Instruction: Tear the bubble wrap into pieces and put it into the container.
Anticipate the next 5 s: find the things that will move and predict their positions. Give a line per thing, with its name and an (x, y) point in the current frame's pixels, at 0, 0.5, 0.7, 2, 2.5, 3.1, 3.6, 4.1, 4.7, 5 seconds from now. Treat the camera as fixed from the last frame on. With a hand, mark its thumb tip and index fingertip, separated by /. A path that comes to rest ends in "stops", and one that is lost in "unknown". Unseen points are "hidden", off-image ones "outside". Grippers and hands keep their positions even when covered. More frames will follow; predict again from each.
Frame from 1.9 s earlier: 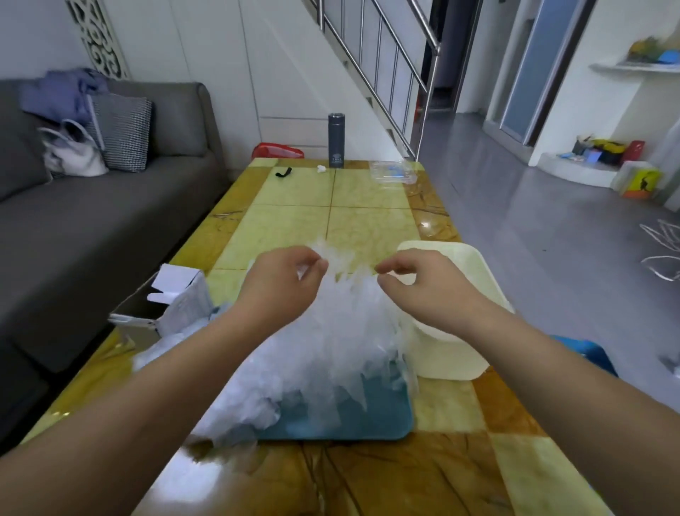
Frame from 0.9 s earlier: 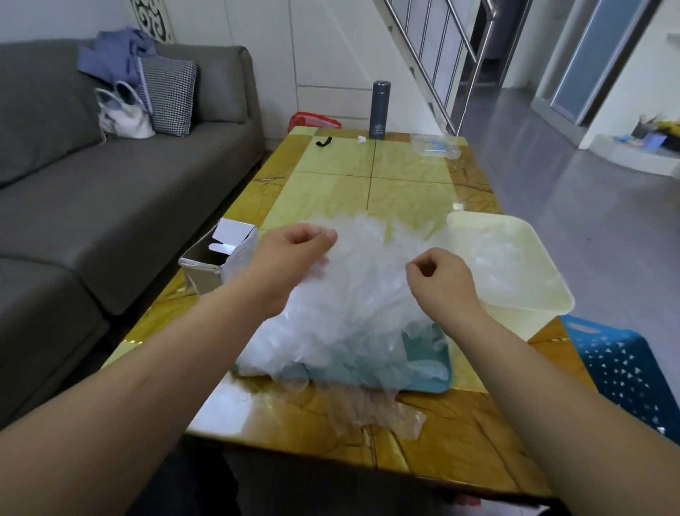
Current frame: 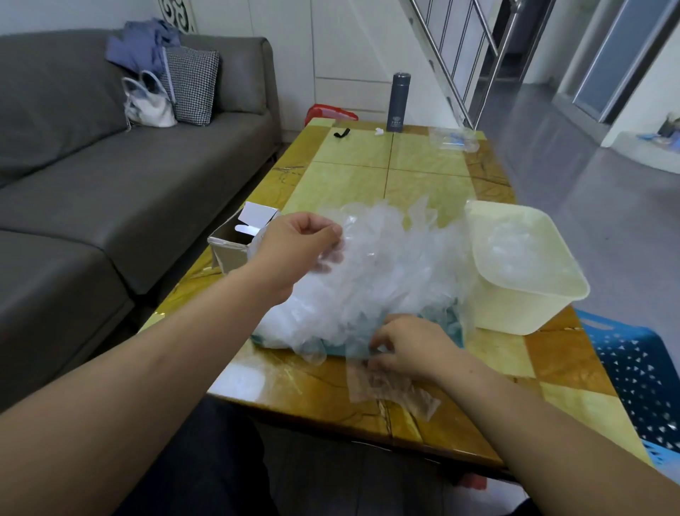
clear plastic glove: (335, 282) (366, 308) (360, 298) (441, 253) (423, 268) (435, 241) (453, 217) (534, 222) (507, 248) (500, 276)
clear plastic glove: (388, 383) (405, 353) (407, 333) (513, 269) (493, 283) (531, 259) (507, 267) hidden hidden hidden
left hand: (337, 230)/(336, 234) (391, 268)/(384, 266) (379, 256)/(377, 262) (489, 194)/(457, 210) (493, 222)/(478, 232) (470, 185)/(456, 188) (474, 182)/(480, 174) (554, 179)/(562, 177) (497, 211)/(503, 198) (459, 208)/(463, 198)
right hand: (368, 358)/(367, 344) (387, 298)/(396, 303) (396, 286)/(404, 295) (481, 202)/(510, 212) (484, 210)/(461, 206) (536, 202)/(536, 219) (490, 238)/(501, 235) (590, 184)/(579, 175) (481, 263)/(472, 244) (479, 268)/(471, 262)

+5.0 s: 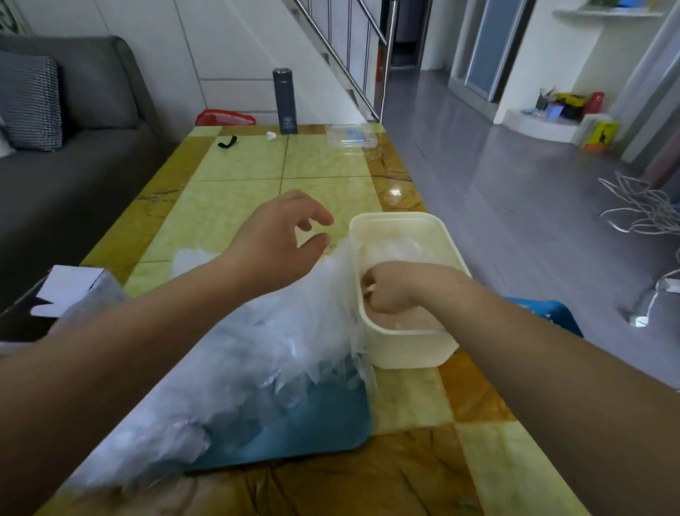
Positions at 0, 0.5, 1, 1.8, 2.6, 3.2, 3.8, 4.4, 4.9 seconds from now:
clear plastic glove: hidden hidden (253, 351) (265, 382) (280, 410) (277, 399) (274, 427) (276, 453) (300, 446)
clear plastic glove: hidden hidden hidden hidden hidden (174, 389) (120, 367) (186, 439) (160, 394)
left hand: (325, 236)/(328, 223) (238, 358)/(223, 323) (198, 334)/(215, 328) (166, 316)/(140, 285) (199, 401)/(190, 358) (186, 332)/(178, 352) (114, 236)/(78, 288) (224, 363)/(210, 348) (159, 333)/(162, 338)
right hand: (369, 300)/(364, 289) (280, 342)/(248, 324) (262, 268)/(249, 302) (252, 322)/(243, 326) (265, 369)/(255, 356) (248, 336)/(247, 351) (256, 363)/(243, 376) (237, 383)/(233, 396) (303, 345)/(328, 359)

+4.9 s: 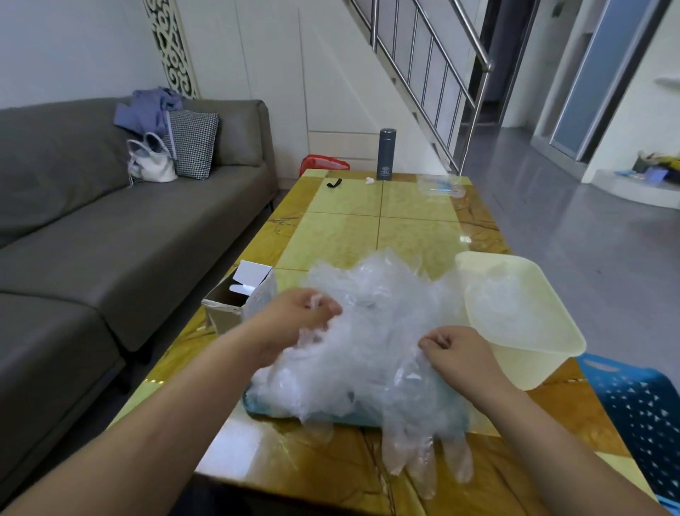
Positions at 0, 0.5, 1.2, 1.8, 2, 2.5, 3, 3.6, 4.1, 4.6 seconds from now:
clear plastic glove: (423, 415) (404, 396) (443, 402) (525, 329) (511, 302) hidden hidden hidden hidden hidden
clear plastic glove: (335, 351) (339, 342) (371, 386) (416, 339) (422, 320) (510, 292) (504, 319) hidden hidden hidden
clear plastic glove: hidden hidden hidden hidden hidden hidden hidden (415, 425) (401, 418) (426, 416)
left hand: (342, 309)/(336, 315) (335, 293)/(336, 285) (338, 322)/(347, 298) (431, 280)/(426, 287) (428, 269)/(431, 268) (487, 250)/(484, 244) (503, 271)/(497, 256) (425, 458)/(407, 423) (395, 378)/(395, 394) (407, 493)/(405, 455)
right hand: (426, 341)/(452, 353) (415, 383)/(406, 388) (452, 368)/(441, 372) (527, 271)/(526, 281) (527, 253)/(526, 267) (529, 250)/(525, 242) (499, 318)/(484, 293) (482, 322)/(469, 283) (408, 392)/(405, 338) (460, 345)/(455, 339)

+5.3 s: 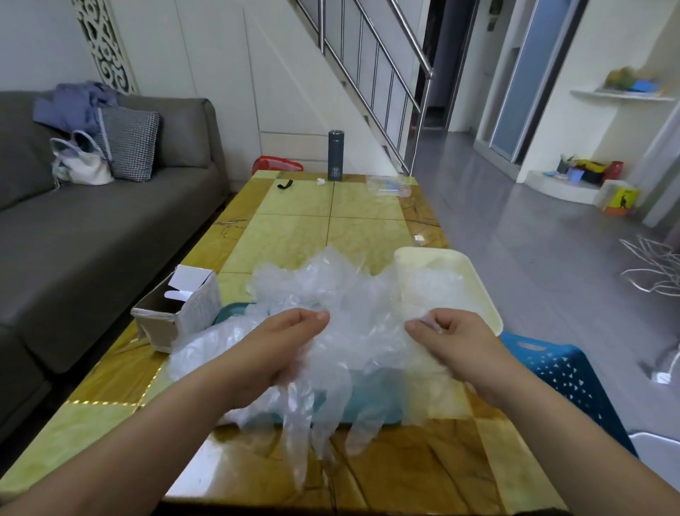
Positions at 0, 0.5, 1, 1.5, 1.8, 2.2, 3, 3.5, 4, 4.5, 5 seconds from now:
clear plastic glove: (351, 378) (425, 290) (449, 291) (444, 303) (430, 309) hidden hidden hidden hidden hidden hidden
clear plastic glove: hidden hidden hidden hidden hidden (362, 336) (319, 350) (345, 366) (335, 439) (419, 440) (423, 434)
left hand: (329, 319)/(329, 327) (383, 271)/(389, 273) (421, 254)/(427, 250) (427, 262)/(428, 253) (402, 250)/(411, 243) (361, 343)/(356, 316) (312, 325)/(301, 312) (317, 365)/(320, 363) (318, 368)/(326, 372) (375, 357)/(388, 353) (365, 344)/(363, 345)
right hand: (407, 322)/(433, 347) (453, 254)/(462, 264) (471, 258)/(465, 242) (428, 295)/(424, 274) (405, 309)/(402, 290) (423, 299)/(410, 273) (336, 335)/(346, 309) (359, 344)/(353, 314) (361, 340)/(365, 330) (413, 391)/(434, 399) (413, 378)/(424, 396)

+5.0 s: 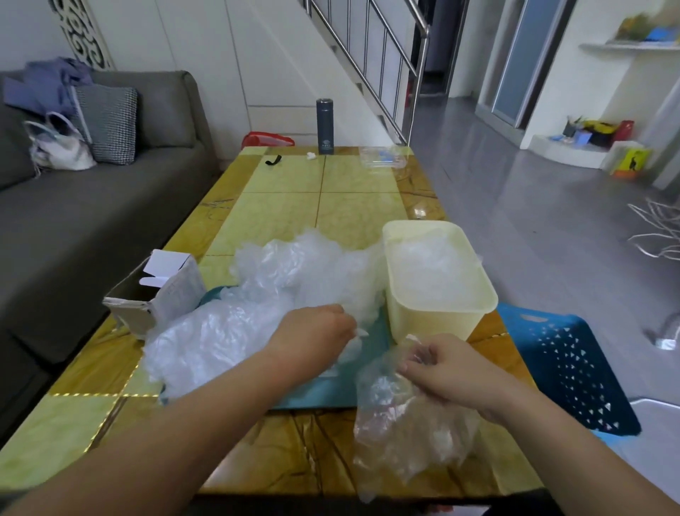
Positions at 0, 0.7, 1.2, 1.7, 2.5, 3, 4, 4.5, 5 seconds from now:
clear plastic glove: (409, 420) (346, 371) (344, 396) (354, 369) (414, 342) (440, 258) hidden hidden hidden
clear plastic glove: (345, 335) (299, 300) (272, 367) (276, 367) (269, 337) (331, 295) (436, 286) (437, 288) (436, 298)
left hand: (350, 327)/(348, 328) (290, 230)/(258, 268) (293, 276)/(281, 294) (274, 349)/(268, 345) (313, 284)/(305, 287) (347, 249)/(370, 253) (450, 263)/(457, 238) (430, 267)/(428, 244) (426, 292)/(425, 284)
right hand: (399, 362)/(411, 380) (341, 361)/(338, 365) (349, 343)/(346, 348) (361, 312)/(358, 328) (386, 265)/(388, 288) (453, 212)/(459, 225) (457, 250)/(461, 248) (464, 261)/(461, 249) (452, 269)/(434, 261)

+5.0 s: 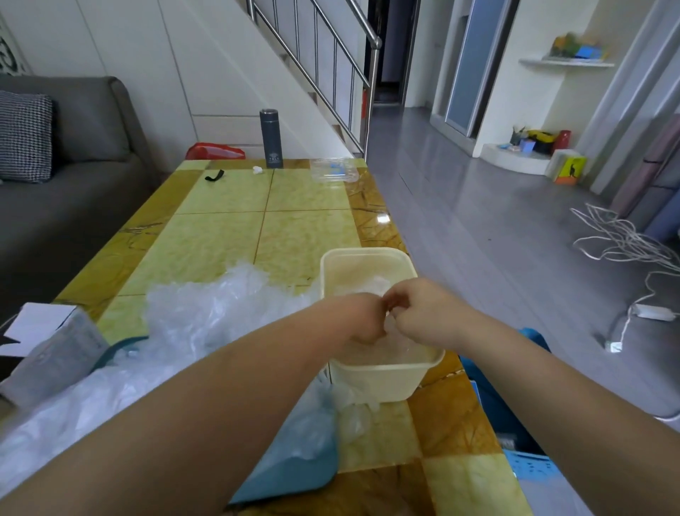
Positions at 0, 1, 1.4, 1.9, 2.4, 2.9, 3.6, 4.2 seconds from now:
clear plastic glove: hidden (244, 466) (207, 475) outside outside outside outside outside
clear plastic glove: hidden hidden hidden hidden hidden hidden (93, 455) (174, 484)
left hand: (373, 332)/(373, 320) (244, 413)/(237, 428) (180, 426)/(159, 428) (123, 484)/(104, 462) outside (129, 459)/(117, 462) (86, 384)/(83, 401) (158, 514)/(203, 446)
right hand: (397, 311)/(378, 299) (270, 441)/(283, 378) (208, 456)/(225, 469) (240, 466)/(215, 466) (226, 469)/(238, 473) (239, 442)/(263, 471) (171, 457)/(201, 469) (195, 504)/(204, 471)

